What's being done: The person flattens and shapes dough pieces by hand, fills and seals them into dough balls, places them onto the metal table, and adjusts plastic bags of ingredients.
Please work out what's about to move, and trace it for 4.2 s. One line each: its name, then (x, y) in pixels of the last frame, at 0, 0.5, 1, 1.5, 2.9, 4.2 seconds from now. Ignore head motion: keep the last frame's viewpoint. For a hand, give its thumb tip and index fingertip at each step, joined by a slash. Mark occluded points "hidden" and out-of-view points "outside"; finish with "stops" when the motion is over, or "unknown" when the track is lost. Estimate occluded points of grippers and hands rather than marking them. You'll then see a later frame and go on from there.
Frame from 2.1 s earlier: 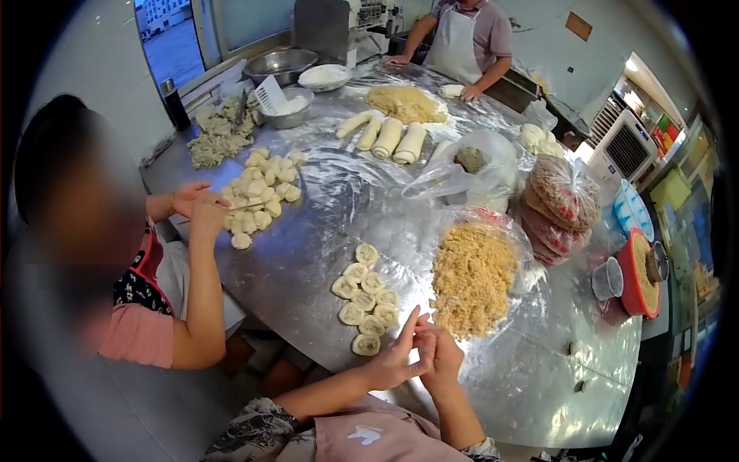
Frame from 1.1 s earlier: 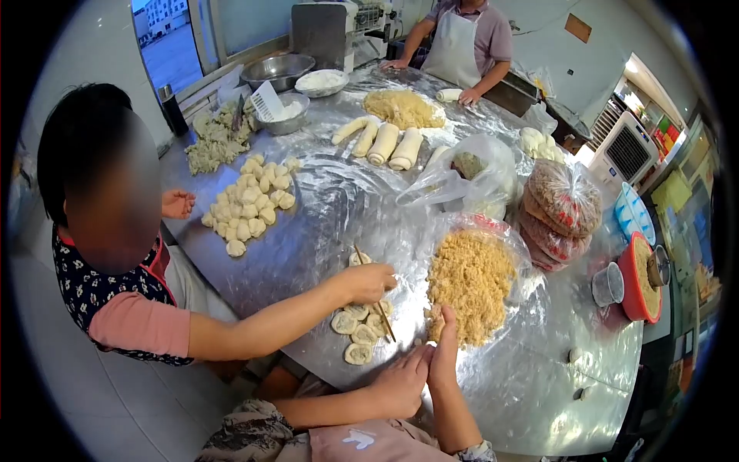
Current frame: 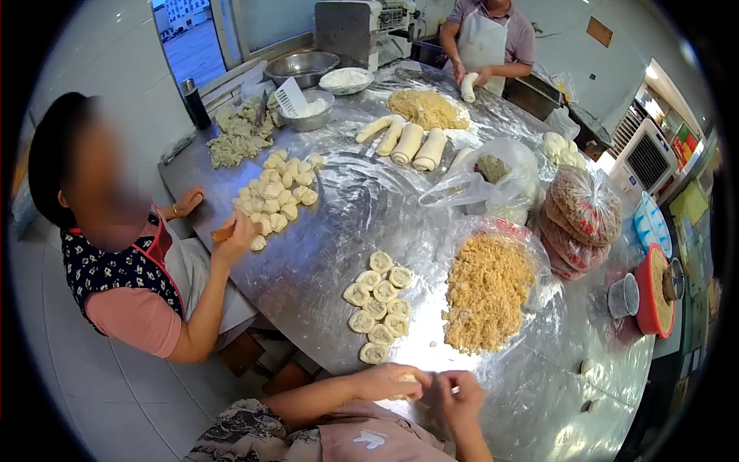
filled dough piece: (405, 382) (391, 365) (411, 358) (422, 365) (574, 367) (574, 367)
filled dough piece: (373, 353) (373, 353) (373, 353) (373, 353) (373, 353) (411, 329)
left hand: (419, 387)/(424, 388) (392, 321)/(388, 353) (409, 334)/(433, 314) (432, 350)/(445, 346) (348, 304)/(328, 284) (404, 312)/(421, 313)
right hand: (441, 380)/(446, 378) (437, 382)/(437, 371) (426, 351)/(414, 348) (443, 354)/(419, 350) (542, 370)/(538, 362) (415, 333)/(418, 325)

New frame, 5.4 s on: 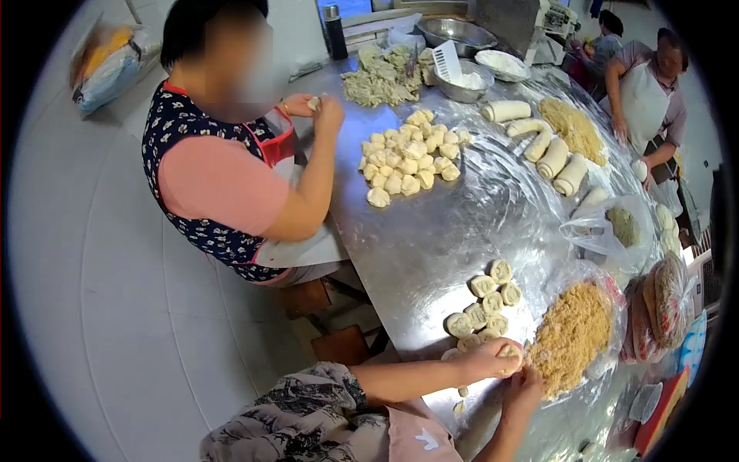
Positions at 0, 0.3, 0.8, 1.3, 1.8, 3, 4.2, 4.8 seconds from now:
filled dough piece: (509, 353) (507, 358) (511, 368) (522, 366) (516, 363) (510, 371) (528, 372) (518, 385)
left hand: (517, 358)/(521, 352) (516, 358)/(523, 355) (521, 371)/(527, 370) (529, 355)/(531, 364) (528, 362)/(532, 360) (515, 372)/(526, 363) (531, 372)/(540, 364) (523, 418)/(537, 354)
right hand: (520, 374)/(525, 369) (524, 373)/(528, 370) (547, 371)/(544, 373) (531, 368)/(533, 367) (523, 369)/(526, 366) (512, 371)/(519, 357) (558, 375)/(545, 344) (539, 364)/(551, 345)

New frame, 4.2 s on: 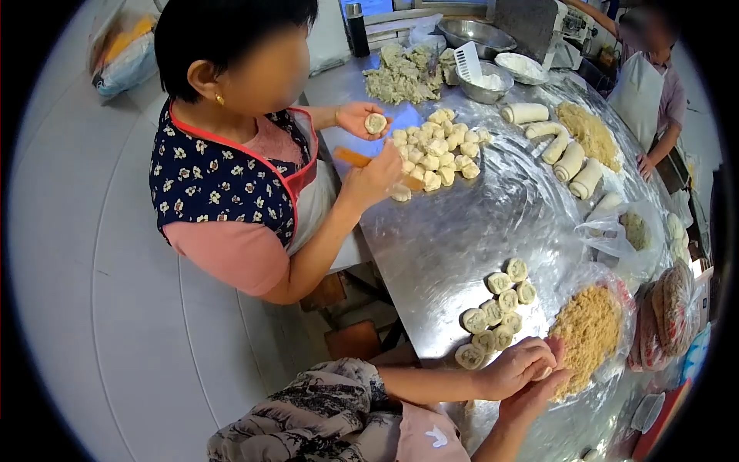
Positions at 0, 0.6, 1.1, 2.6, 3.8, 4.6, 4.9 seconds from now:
filled dough piece: (543, 368) (531, 381) (516, 402) (512, 385) (553, 396) outside hidden
left hand: (546, 369)/(554, 361) (536, 415)/(552, 352) (492, 418)/(534, 380) (513, 332)/(497, 370) (506, 348)/(516, 343) (470, 370)/(469, 353) (476, 367)/(484, 345)
right hand: (572, 373)/(559, 342) (554, 361)/(564, 343) (558, 373)/(556, 351) (470, 406)/(475, 400) (558, 400)/(543, 390) (478, 376)/(491, 362) (482, 373)/(485, 368)

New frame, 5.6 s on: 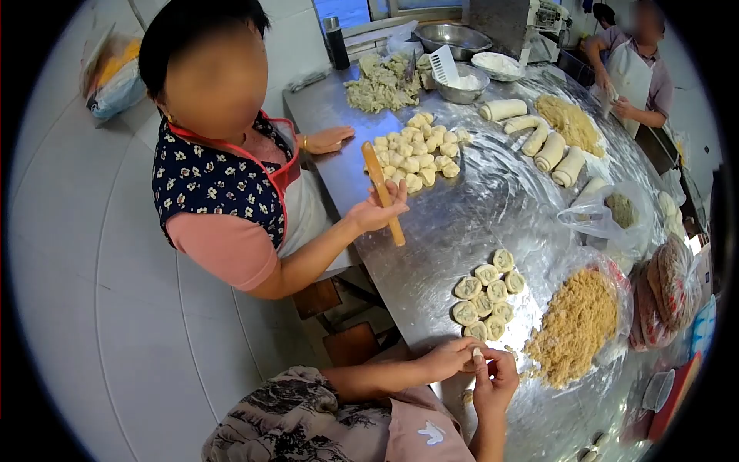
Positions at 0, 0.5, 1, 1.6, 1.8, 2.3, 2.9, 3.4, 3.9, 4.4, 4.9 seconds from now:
filled dough piece: (471, 359) (476, 354) (473, 361) (472, 360) (435, 295) (412, 269) (476, 329) (488, 355) (484, 354) (504, 356) (511, 338)
left hand: (476, 356)/(487, 349) (481, 349)/(489, 349) (480, 352)/(488, 353) (482, 354)/(486, 351) (441, 289)/(446, 286) (417, 269)/(418, 255) (483, 331)/(494, 320) (499, 353)/(507, 350) (488, 343)/(497, 345) (509, 346)/(517, 348) (513, 334)/(522, 327)
right hand: (480, 357)/(484, 354) (478, 358)/(490, 347) (475, 398)/(488, 387) (464, 406)/(472, 394) (464, 405)/(470, 393) (517, 377)/(532, 367) (532, 356)/(550, 350) (533, 363)/(543, 354) (528, 366)/(546, 358) (544, 357)/(544, 355) (518, 351)/(533, 332)

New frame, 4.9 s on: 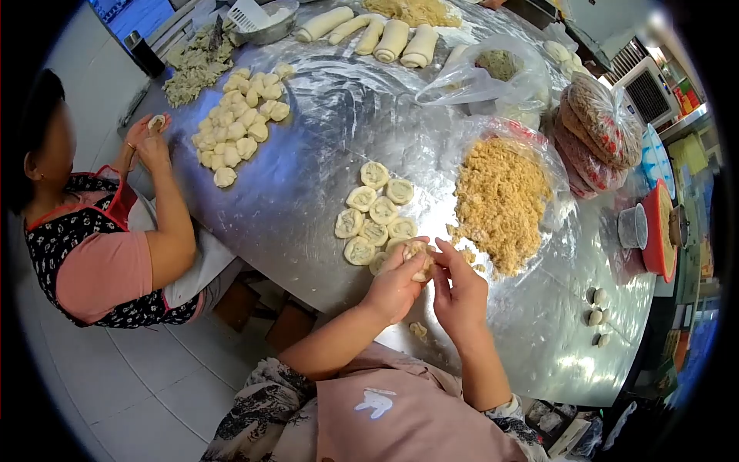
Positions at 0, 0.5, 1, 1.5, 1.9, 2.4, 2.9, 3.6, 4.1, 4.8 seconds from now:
filled dough piece: (418, 259) (440, 256) (467, 253) (468, 257) (492, 245) (484, 262) (494, 256) (464, 253) (460, 261) (452, 256)
left hand: (419, 253)/(428, 239) (421, 257)/(434, 237) (442, 275)/(450, 254) (439, 275)/(453, 254) (446, 278)/(451, 248) (428, 298)/(423, 229) (453, 265)/(460, 247) (399, 264)/(421, 221) (421, 281)/(441, 250) (382, 268)/(417, 224)
right hand: (434, 270)/(440, 242) (424, 282)/(460, 230) (423, 298)/(434, 249) (424, 271)/(423, 258) (492, 242)/(464, 222) (465, 251)/(437, 264) (478, 240)/(476, 208) (451, 265)/(421, 251) (450, 269)/(419, 258) (447, 265)/(423, 258)

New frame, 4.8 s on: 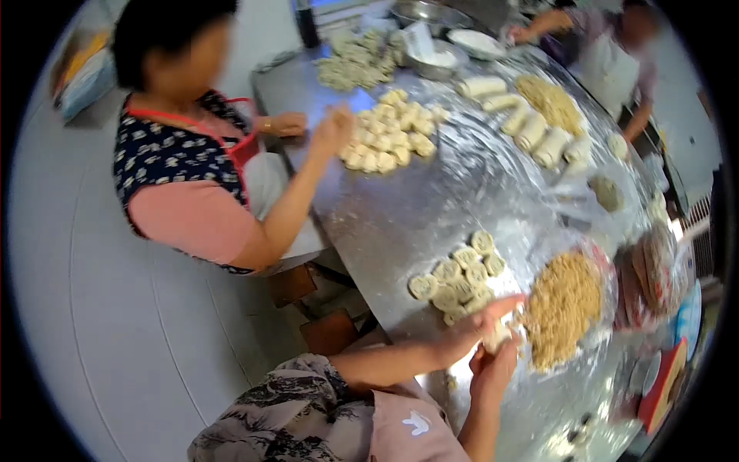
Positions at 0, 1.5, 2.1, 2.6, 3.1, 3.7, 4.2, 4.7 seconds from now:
filled dough piece: (497, 336) (580, 438) stops
filled dough piece: (423, 286) (426, 294) (447, 316) (462, 323) (465, 333) (485, 350) (498, 345) (499, 339)
left hand: (490, 319)/(516, 297) (432, 300)/(428, 279) (452, 303)/(460, 306) (469, 319)/(477, 314) (472, 336)/(481, 325) (493, 345)/(498, 344) (505, 338)/(511, 341) (504, 337)/(513, 335)
right hand: (520, 337)/(500, 325) (531, 366)/(545, 363) (509, 338)/(528, 329) (504, 348)/(514, 338) (500, 355)/(525, 339) (515, 345)/(518, 345) (499, 350)/(506, 341) (503, 351)/(521, 338)

